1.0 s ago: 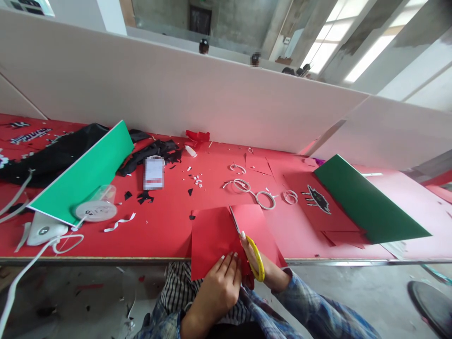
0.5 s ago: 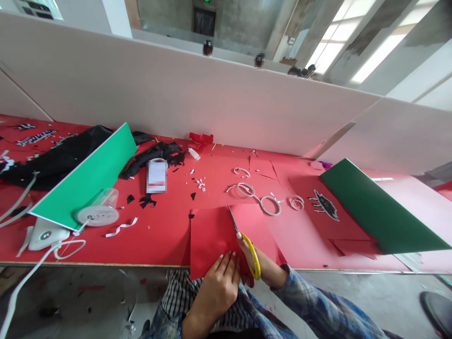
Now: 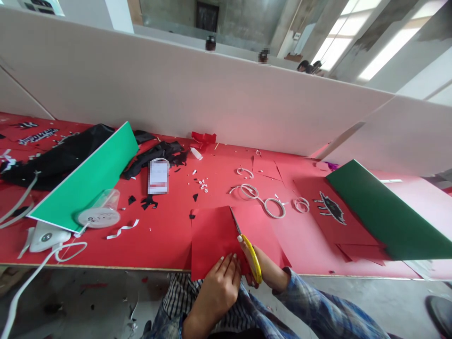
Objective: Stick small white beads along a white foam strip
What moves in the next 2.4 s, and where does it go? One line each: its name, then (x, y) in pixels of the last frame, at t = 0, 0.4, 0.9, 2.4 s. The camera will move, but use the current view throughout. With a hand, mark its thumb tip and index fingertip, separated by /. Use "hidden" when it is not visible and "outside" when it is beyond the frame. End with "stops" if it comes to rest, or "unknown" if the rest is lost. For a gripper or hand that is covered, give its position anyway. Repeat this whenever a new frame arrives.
yellow and red handled scissors: (245, 247) (244, 240) hidden (258, 226)
red paper sheet: (213, 241) (194, 238) (194, 239) hidden
red paper sheet: (261, 233) (261, 233) (242, 228) (226, 164)
left hand: (234, 276)/(240, 263) (213, 263)/(217, 252) (252, 276)/(253, 255) unknown
right hand: (240, 239)/(243, 273) (239, 227)/(238, 249) unknown

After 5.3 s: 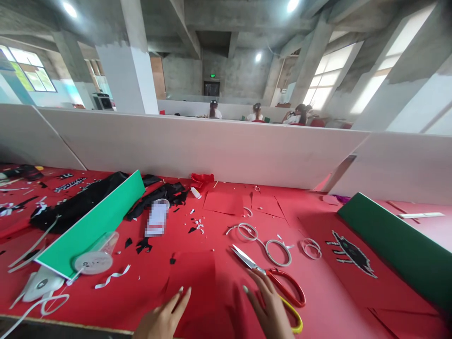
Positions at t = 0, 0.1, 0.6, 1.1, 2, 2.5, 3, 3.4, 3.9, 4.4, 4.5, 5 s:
red paper sheet: hidden (196, 283) (192, 292) (185, 294) (199, 292) (199, 292) (199, 292) (199, 292) (201, 286) stops
right hand: (250, 286)/(248, 271) (233, 273)/(231, 263) (212, 253)/(212, 252) (202, 231)/(205, 229) (206, 213)/(208, 209) (205, 213)/(207, 209) (208, 210)/(211, 207) (204, 215)/(202, 213) (202, 308)/(202, 270) (204, 306)/(205, 270) (207, 310)/(207, 272) (218, 291)/(210, 272)

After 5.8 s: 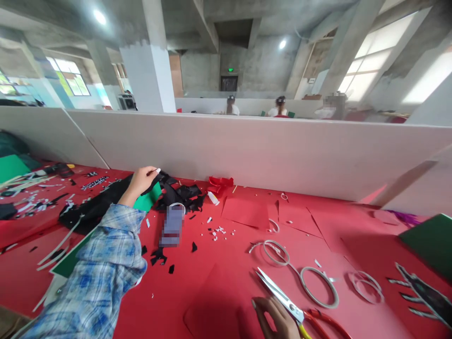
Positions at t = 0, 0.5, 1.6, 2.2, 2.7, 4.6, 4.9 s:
long black fabric strip: (166, 184) (178, 170) (242, 287) (225, 234) (207, 184) stops
ragged black fabric piece: (188, 196) (188, 196) (188, 196) (188, 196) (183, 195) (204, 194) (209, 186)
left hand: (162, 169)/(160, 174) (158, 137)/(163, 144) (199, 328)/(208, 329) (183, 192)/(183, 189) (179, 197)/(176, 194) (197, 184)/(200, 184) (196, 182)/(196, 176)
right hand: (257, 305)/(251, 305) (204, 234)/(222, 196) (271, 217)/(262, 209) (217, 196)/(218, 190) (231, 168)/(225, 155) (197, 214)/(210, 185) (225, 192)/(216, 191)

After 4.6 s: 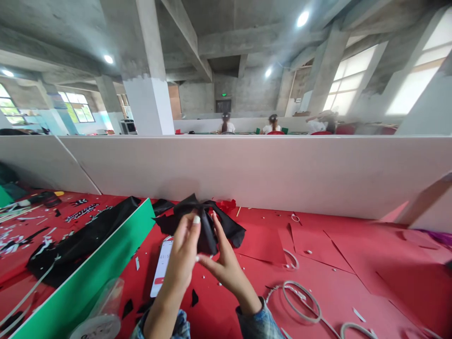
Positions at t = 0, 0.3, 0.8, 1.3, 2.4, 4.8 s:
long black fabric strip: (206, 218) (206, 218) (206, 218) (206, 218) (224, 219) (191, 214)
ragged black fabric piece: (203, 226) (212, 216) (231, 256) (165, 211) (174, 213) (167, 221)
left hand: (194, 217)/(198, 214) (193, 213)/(194, 204) (217, 237)/(214, 224) (174, 219)/(168, 218) (172, 211)/(174, 215) unknown
right hand: (195, 257)/(210, 215) (229, 225)/(217, 222) unknown

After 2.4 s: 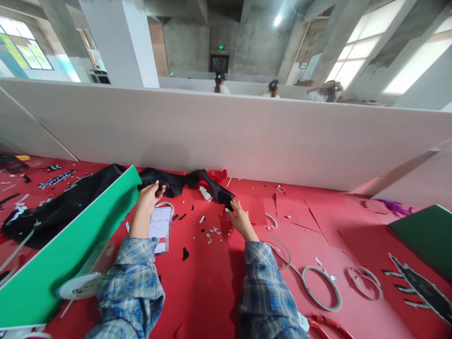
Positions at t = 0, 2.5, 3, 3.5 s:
long black fabric strip: (214, 188) (181, 183) stops
ragged black fabric piece: (162, 182) (155, 189) stops
large black fabric sheet: (64, 204) hidden hidden (56, 190)
right hand: (226, 209)/(225, 201) outside/(240, 297) (240, 336)/(239, 297) (241, 337)/(240, 297)

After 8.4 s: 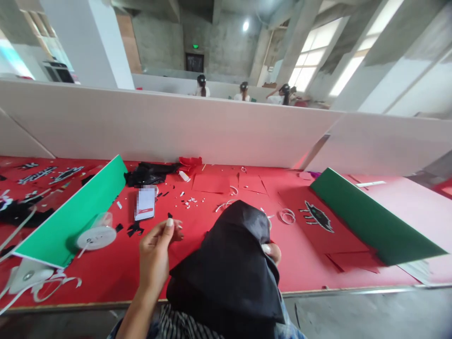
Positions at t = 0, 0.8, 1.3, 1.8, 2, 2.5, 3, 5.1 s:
large black fabric sheet: hidden hidden (194, 244) (194, 244) (194, 244) (194, 244) (194, 244) outside
left hand: (174, 221)/(179, 222) (179, 197)/(180, 196) (175, 197)/(176, 195) (180, 200)/(178, 198) (179, 203)/(180, 201) (180, 204)/(182, 203) (182, 201)/(181, 200) outside

